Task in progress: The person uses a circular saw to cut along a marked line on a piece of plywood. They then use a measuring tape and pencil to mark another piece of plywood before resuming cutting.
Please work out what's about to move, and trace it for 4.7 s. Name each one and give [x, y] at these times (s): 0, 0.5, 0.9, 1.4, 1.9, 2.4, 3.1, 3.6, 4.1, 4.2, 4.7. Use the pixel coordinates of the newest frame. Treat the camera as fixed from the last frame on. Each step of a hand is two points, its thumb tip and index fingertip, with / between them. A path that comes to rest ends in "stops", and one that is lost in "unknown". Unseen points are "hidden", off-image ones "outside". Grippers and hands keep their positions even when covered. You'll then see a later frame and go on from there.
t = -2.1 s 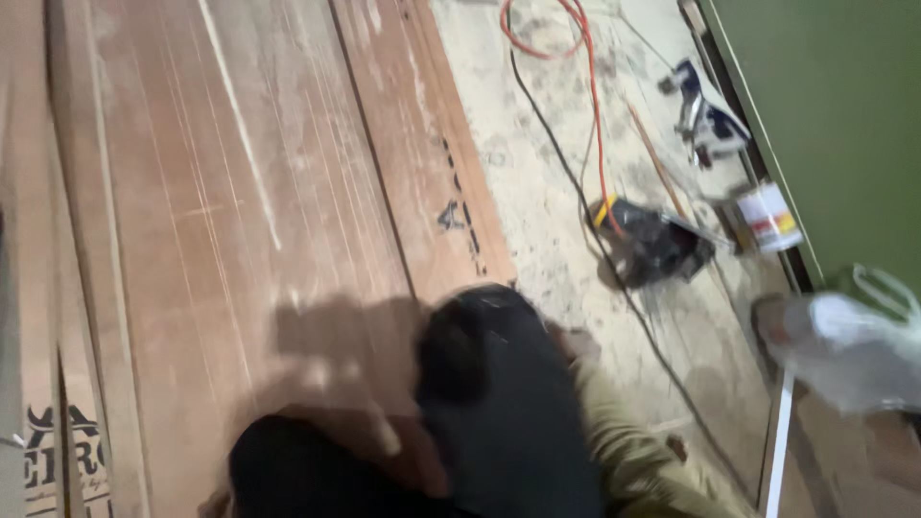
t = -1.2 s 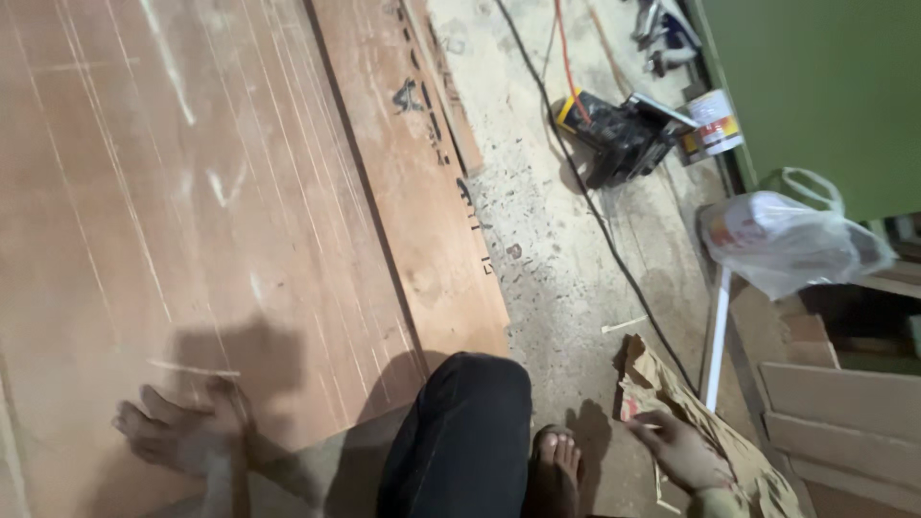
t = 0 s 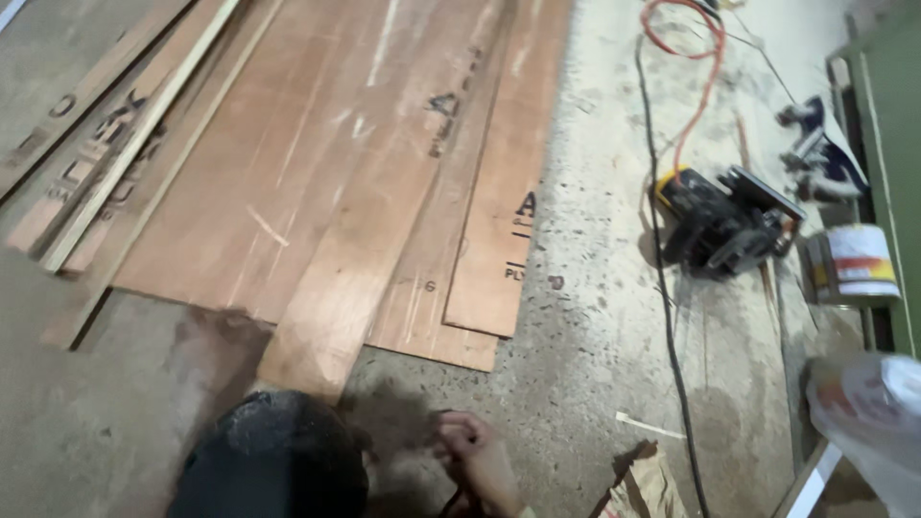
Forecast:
wide plywood strip with black logo: [391, 194] [372, 165] [372, 165] [384, 91] [344, 168] [328, 165] [332, 176] stops
left hand: [267, 344]/[250, 318] [329, 78]/[320, 61] [492, 145]/[488, 130] [436, 158]/[433, 140] [325, 141]/[315, 110] [354, 140]/[347, 109] [364, 142]/[357, 113] stops
right hand: [443, 433]/[438, 425] [548, 373]/[548, 365] [489, 368]/[509, 363] [466, 443]/[485, 442] [504, 376]/[516, 366] [497, 402]/[480, 367] [496, 400]/[500, 375] stops

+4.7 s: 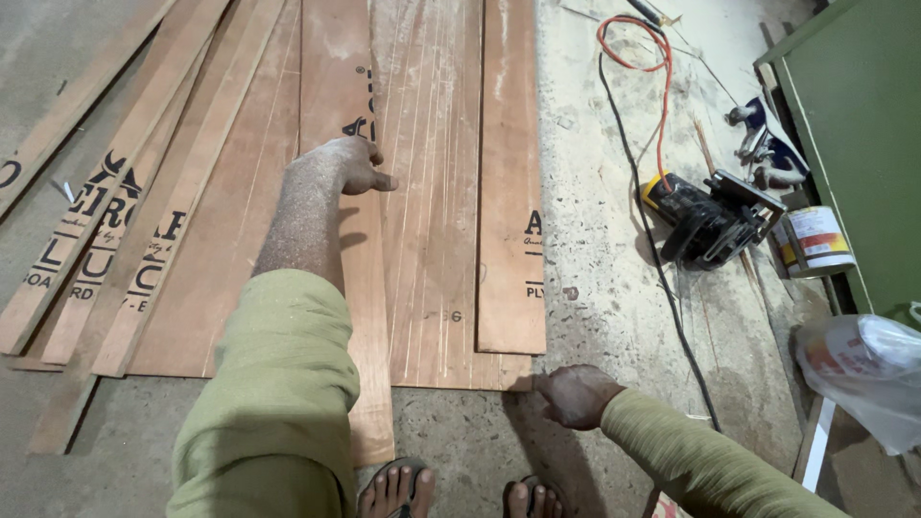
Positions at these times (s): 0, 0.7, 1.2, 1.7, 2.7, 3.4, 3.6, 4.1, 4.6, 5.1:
right hand: [550, 417]/[543, 391] [549, 418]/[553, 397] [552, 416]/[537, 387] [551, 419]/[552, 397] [551, 418]/[559, 400] [552, 417]/[551, 394] [552, 418]/[555, 398] stops

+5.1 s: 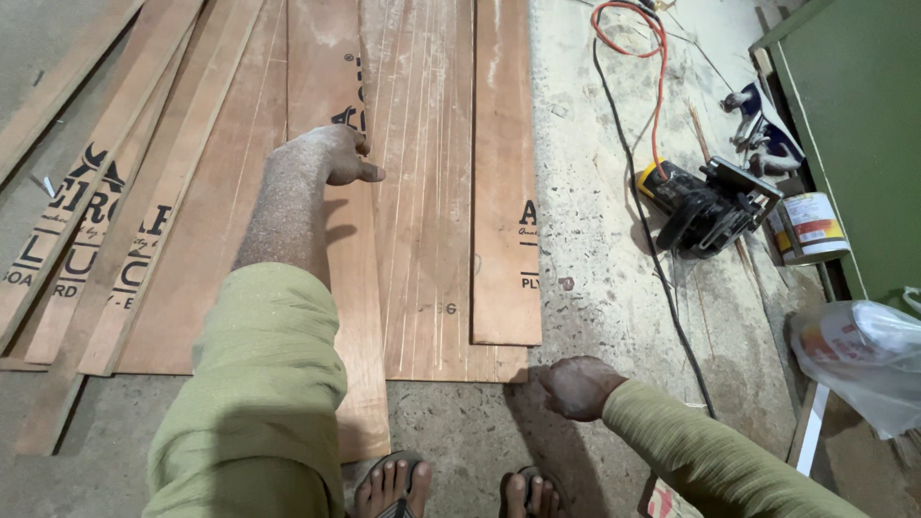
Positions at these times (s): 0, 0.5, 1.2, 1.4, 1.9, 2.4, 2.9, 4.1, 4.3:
wide plywood strip with black logo: [347, 216] [346, 217] [348, 218] [333, 201] stops
narrow plywood strip printed with A and PLY: [505, 167] [505, 167] [505, 167] [505, 167] [505, 167] [505, 167] [517, 103] [514, 158] [514, 158]
left hand: [380, 177]/[360, 147] [378, 179]/[357, 150] [378, 180]/[360, 150] [382, 170]/[387, 144] [518, 146]/[511, 132] [518, 142]/[539, 122] [565, 180]/[557, 144] [578, 223]/[604, 221] [624, 257]/[632, 219]
right hand: [548, 408]/[556, 389] [547, 410]/[558, 392] [548, 407]/[555, 388] [540, 404]/[543, 385] [553, 421]/[568, 410] [489, 323]/[500, 318] [570, 130]/[561, 133] [596, 243]/[596, 219] [609, 241]/[570, 227]

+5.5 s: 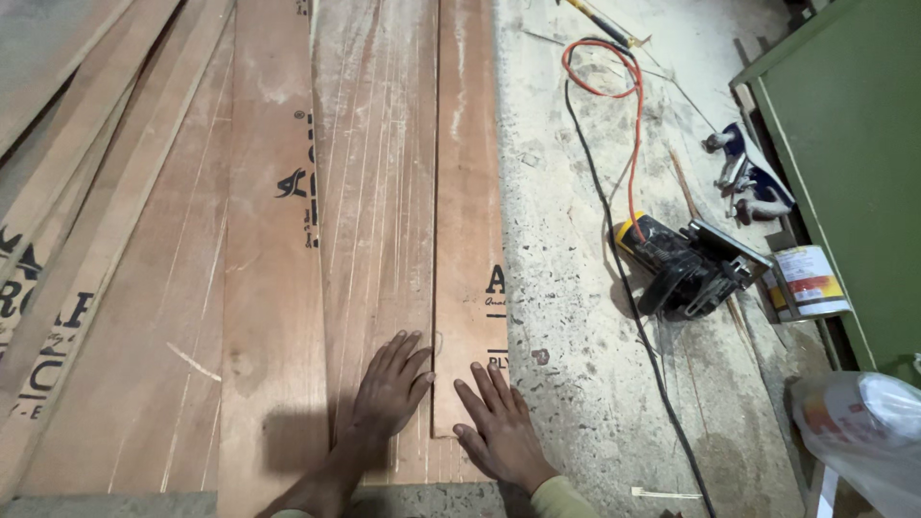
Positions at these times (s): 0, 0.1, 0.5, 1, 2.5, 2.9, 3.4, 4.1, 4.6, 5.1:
white and blue tape measure: hidden hidden hidden hidden [409, 338] [413, 410] [415, 395] [414, 421] [425, 399] [424, 398]
orange pencil: hidden hidden hidden hidden hidden hidden [377, 283] [360, 354] [547, 353] [558, 398]
left hand: [431, 376]/[425, 347] [431, 375]/[425, 347] [430, 375]/[426, 347] [431, 375]/[425, 347] [416, 355]/[418, 325] [428, 402]/[422, 390] [431, 395]/[427, 395] [422, 422]/[417, 422] [427, 402]/[424, 398] [425, 405]/[428, 391]
right hand: [458, 428]/[461, 382] [458, 427]/[461, 381] [458, 426]/[460, 381] [457, 426]/[459, 382] [467, 373]/[465, 357] [450, 397]/[441, 401] [504, 396]/[514, 400] [361, 366]/[372, 358] [552, 360]/[557, 356] [550, 406]/[553, 404]

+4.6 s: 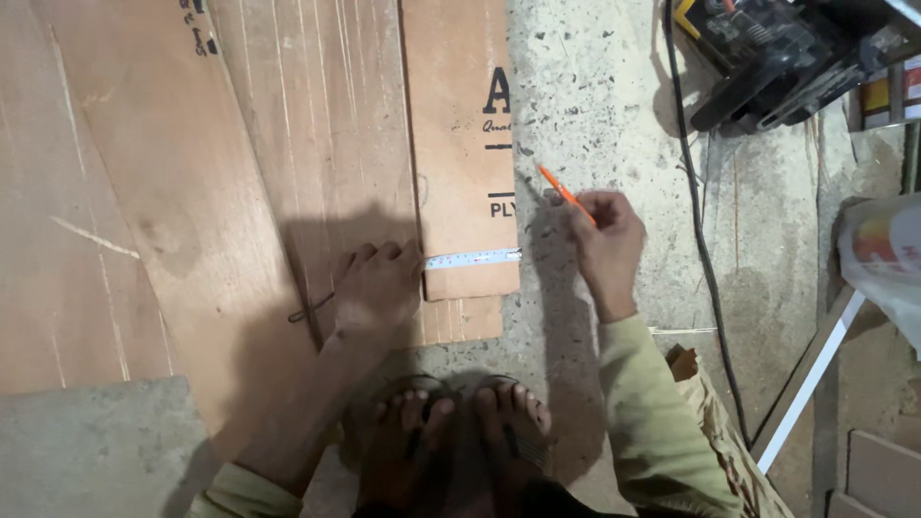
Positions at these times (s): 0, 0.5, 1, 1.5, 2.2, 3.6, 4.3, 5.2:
wide plywood strip with black logo: [187, 194] [187, 194] [187, 194] [187, 194] [187, 194] [187, 194] [187, 194] [198, 239]
narrow plywood strip printed with A and PLY: [460, 144] [460, 144] [460, 144] [460, 144] [460, 144] [460, 144] [497, 170] [503, 182]
white and blue tape measure: [412, 266] [406, 264] [409, 266] [409, 267] [408, 266] [381, 248] [318, 236] [318, 236]
orange pencil: [567, 196] [577, 250] [557, 274] [517, 280] [515, 274] [413, 266] stops
left hand: [414, 265]/[411, 259] [413, 271]/[415, 252] [410, 272]/[412, 255] [408, 275]/[412, 264] [405, 271]/[413, 259] [387, 254]/[387, 271] [491, 318]/[473, 236] [227, 402]/[218, 388]
right hand: [573, 204]/[579, 198] [565, 258]/[568, 254] [560, 270]/[532, 246] [498, 278]/[486, 273] [492, 271]/[483, 265] [503, 271]/[502, 271] [515, 278]/[535, 254] [513, 289]/[538, 263]

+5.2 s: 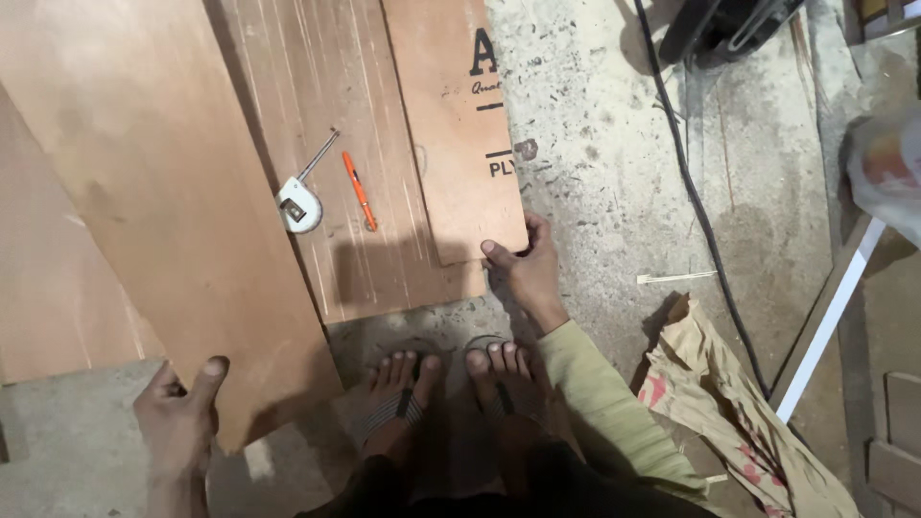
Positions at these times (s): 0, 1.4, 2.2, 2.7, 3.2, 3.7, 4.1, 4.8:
wide plywood strip with black logo: [173, 209] [391, 147] [407, 153] stops
narrow plywood strip printed with A and PLY: [458, 129] [487, 125] [491, 129] stops
left hand: [218, 362]/[213, 353] [413, 251]/[394, 232] [422, 273]/[407, 264] [423, 268]/[395, 265] stops

